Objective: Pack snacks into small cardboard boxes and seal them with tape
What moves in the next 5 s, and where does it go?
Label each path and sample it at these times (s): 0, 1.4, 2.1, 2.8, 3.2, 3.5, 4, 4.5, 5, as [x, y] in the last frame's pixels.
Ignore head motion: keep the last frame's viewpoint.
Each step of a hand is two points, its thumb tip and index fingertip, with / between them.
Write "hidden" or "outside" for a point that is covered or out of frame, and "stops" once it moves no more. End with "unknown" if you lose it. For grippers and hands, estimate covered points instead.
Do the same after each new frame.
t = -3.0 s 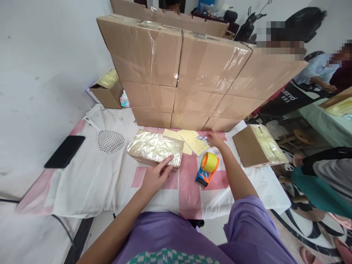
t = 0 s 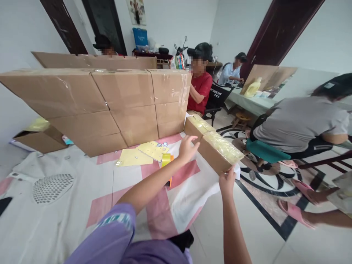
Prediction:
small cardboard box with yellowish tape: [219, 152] [201, 131] stops
small cardboard box with yellowish tape: [40, 138] [5, 128] [92, 181] [98, 180] [94, 171] [84, 180] [84, 188] [89, 179] [95, 172]
purple tissue pack: [13, 141] [13, 141] [13, 141] [21, 131] outside outside [95, 184] [84, 179] [84, 179]
left hand: [197, 144]/[198, 140] outside [48, 172]/[41, 175] [38, 135]/[25, 132] outside outside [90, 190]/[102, 175] [15, 242]/[48, 207] [71, 189]/[55, 176]
right hand: [221, 172]/[234, 164] [115, 164]/[115, 162] [73, 192]/[95, 179] [90, 179]/[101, 177] [89, 172]/[91, 169] [80, 203]/[82, 201] [85, 226]/[92, 218] [108, 198]/[110, 170] [114, 167]/[115, 148]

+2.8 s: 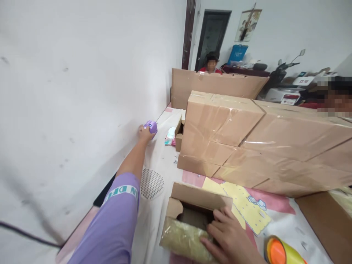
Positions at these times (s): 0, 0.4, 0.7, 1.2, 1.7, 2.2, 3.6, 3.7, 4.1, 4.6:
small cardboard box with yellowish tape: [195, 224] [207, 215] [210, 242] outside [205, 240] [199, 215] stops
orange and blue tape dispenser: [283, 253] [283, 253] [283, 253] [283, 253] [283, 253] [283, 253] outside outside outside outside
purple tissue pack: [151, 128] [149, 129] [163, 190] [208, 250] [209, 246] [209, 246] hidden hidden hidden hidden
left hand: [156, 133]/[151, 128] [146, 134]/[139, 133] [141, 207]/[124, 184] [192, 241]/[205, 227] outside/[160, 234] [176, 222]/[169, 196] outside outside outside outside
right hand: [202, 234]/[214, 241] [220, 244]/[218, 235] outside outside outside/[234, 249] [222, 227]/[226, 198] outside outside outside outside

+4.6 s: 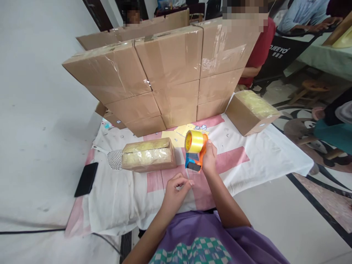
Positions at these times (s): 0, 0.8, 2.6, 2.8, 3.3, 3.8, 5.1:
orange and blue tape dispenser: [195, 150] [193, 155] hidden [214, 151] [208, 152] stops
left hand: [194, 181]/[193, 190] [179, 183]/[175, 170] [139, 174]/[141, 176] [137, 169]/[135, 166] [135, 170]/[134, 165] [122, 170]/[114, 167] [149, 162]/[149, 156]
right hand: [210, 139]/[204, 147] [206, 149]/[200, 160] unknown

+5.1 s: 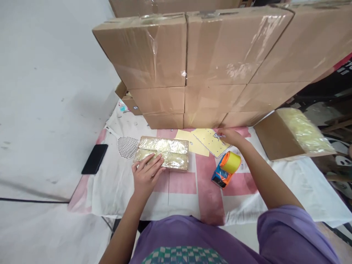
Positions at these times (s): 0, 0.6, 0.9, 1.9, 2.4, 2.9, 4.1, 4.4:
small cardboard box with yellowish tape: [162, 153] [163, 152] [162, 154] [159, 153] [150, 150] [308, 205] [292, 139] [292, 139]
small cardboard box with yellowish tape: [128, 99] [128, 99] [128, 99] [128, 99] [128, 99] [128, 99] [128, 99] [125, 91]
left hand: [162, 166]/[164, 160] [164, 164]/[166, 157] [162, 167]/[165, 160] [157, 168]/[160, 162] [123, 156]/[129, 143] [317, 173]/[310, 173] [112, 98]/[110, 99] [119, 96]/[118, 97]
right hand: [221, 138]/[217, 137] [216, 139]/[213, 141] [218, 138]/[218, 139] [187, 173]/[184, 158] [180, 180]/[194, 149] [300, 231]/[341, 236] [158, 143]/[154, 136] [127, 104]/[136, 95]

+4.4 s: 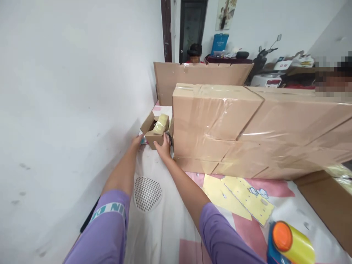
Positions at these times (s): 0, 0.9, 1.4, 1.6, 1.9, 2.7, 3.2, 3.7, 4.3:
small cardboard box with yellowish tape: [157, 130] outside outside outside outside outside outside outside outside
pink and white wet wipes pack: [143, 140] [175, 179] [225, 238] [232, 254] [232, 254] [238, 216] outside outside outside
right hand: [155, 142]/[164, 133] outside outside unknown

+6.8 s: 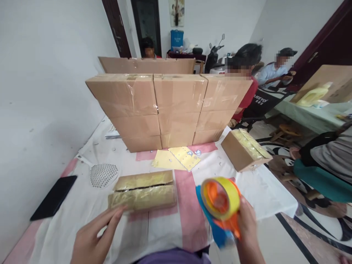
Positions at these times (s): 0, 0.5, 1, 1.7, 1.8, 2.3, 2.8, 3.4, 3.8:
orange and blue tape dispenser: [219, 209] [195, 183] stops
left hand: [124, 214]/[128, 208] [140, 192]/[144, 188] [140, 185]/[143, 173] [144, 194]/[144, 182] [142, 201]/[147, 193] [142, 208]/[149, 196] [139, 208]/[145, 196] stops
right hand: [229, 190]/[218, 194] [207, 172]/[208, 167] [188, 170]/[187, 163] [161, 189]/[159, 172] [161, 188]/[160, 172] [200, 153]/[198, 151] [203, 152]/[201, 152] [201, 152]/[200, 154] [202, 153]/[201, 151]

